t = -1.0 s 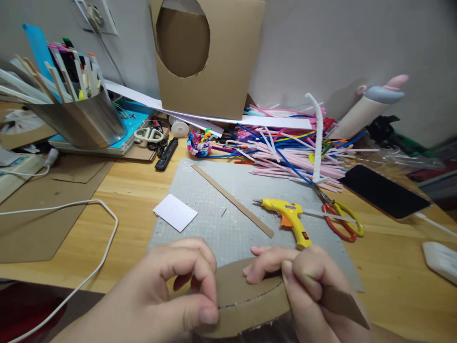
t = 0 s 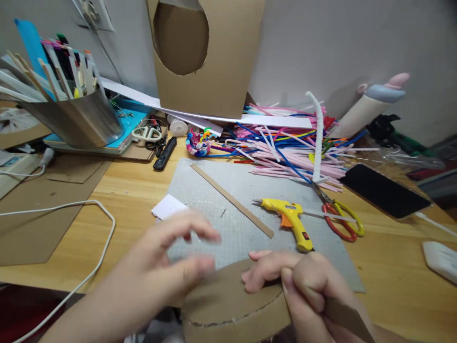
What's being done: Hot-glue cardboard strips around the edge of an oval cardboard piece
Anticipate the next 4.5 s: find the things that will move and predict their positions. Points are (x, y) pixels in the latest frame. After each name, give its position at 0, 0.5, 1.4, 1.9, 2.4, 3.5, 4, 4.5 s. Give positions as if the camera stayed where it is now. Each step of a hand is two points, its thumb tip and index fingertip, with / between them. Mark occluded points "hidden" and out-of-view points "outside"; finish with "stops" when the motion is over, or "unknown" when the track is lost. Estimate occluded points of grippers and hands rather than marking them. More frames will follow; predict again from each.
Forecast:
oval cardboard piece with edge strip: (234, 303) (240, 306) (233, 310) (231, 314) (249, 313) (246, 263) (248, 266) (256, 270)
left hand: (213, 249)/(212, 235) (235, 326)/(212, 342) (199, 242)/(204, 225) (219, 254)/(209, 276) (253, 341)/outside (239, 275)/(247, 278) (226, 264)/(235, 279) (240, 291)/(258, 268)
right hand: (283, 277)/(287, 313) (278, 280)/(297, 323) (275, 282)/(307, 328) (270, 287)/(307, 338) (268, 290)/outside (269, 235)/(278, 260) (267, 236)/(281, 260) (267, 244)/(284, 269)

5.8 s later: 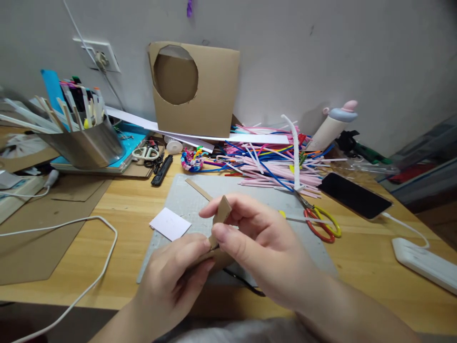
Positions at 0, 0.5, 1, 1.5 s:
oval cardboard piece with edge strip: (213, 255) (204, 262) (201, 259) (199, 258)
yellow hot glue gun: (283, 215) (283, 215) (274, 220) (327, 218)
left hand: (203, 263)/(219, 247) (198, 273)/(223, 261) unknown
right hand: (207, 229)/(202, 220) (238, 268)/(200, 250) (277, 234)/(281, 231) (334, 231)/(313, 225)

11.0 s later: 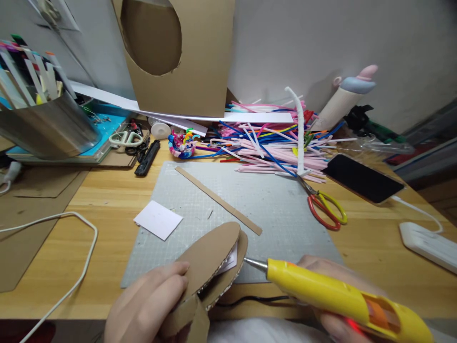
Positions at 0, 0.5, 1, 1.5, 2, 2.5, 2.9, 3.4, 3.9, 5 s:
oval cardboard piece with edge strip: (204, 276) (196, 269) (200, 280) (205, 296) (204, 284) (196, 272) (202, 273) (205, 276) (204, 283) (193, 302)
left hand: (177, 319)/(180, 282) (175, 281)/(172, 270) unknown

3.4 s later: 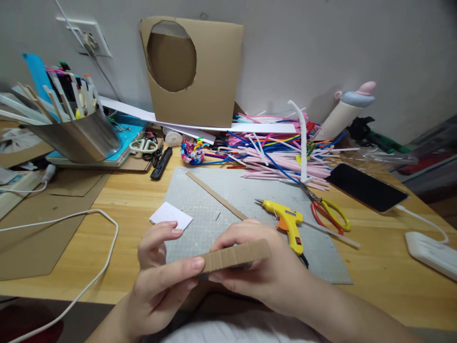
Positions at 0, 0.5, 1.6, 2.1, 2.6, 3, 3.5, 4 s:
oval cardboard piece with edge strip: (218, 264) (217, 270) (209, 281) (214, 277) (218, 263) stops
left hand: (181, 266)/(201, 267) (186, 268)/(209, 280) unknown
right hand: (204, 277)/(214, 270) (209, 286)/(216, 277) (210, 306)/(214, 289) (209, 294)/(211, 282) (209, 275)/(211, 265) (208, 279)/(211, 268) (209, 279)/(210, 265) (213, 277)/(211, 263)

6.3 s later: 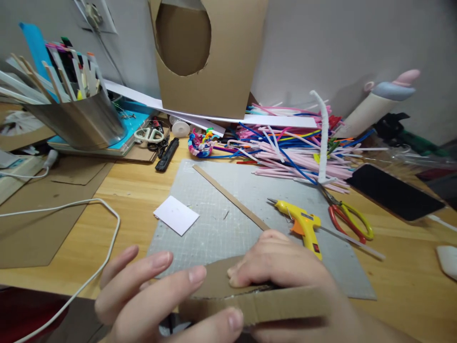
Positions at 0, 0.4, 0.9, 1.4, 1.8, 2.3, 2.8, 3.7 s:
oval cardboard piece with edge strip: (228, 293) (234, 269) (243, 261) (242, 263) (246, 270) (243, 289) (242, 294) (241, 286)
left hand: (189, 333)/(200, 307) (191, 281)/(222, 271) (198, 274)/(235, 266) (205, 269)/(237, 268) (194, 275)/(236, 275) (209, 295)/(245, 304) (214, 314)/(229, 312) (206, 284)/(243, 296)
right hand: (231, 325)/(238, 301) (221, 283)/(224, 271) (222, 281)/(225, 266) (224, 282)/(227, 269) (256, 296)/(269, 279) (240, 317)/(244, 288) (237, 323)/(242, 303) (238, 309)/(241, 291)

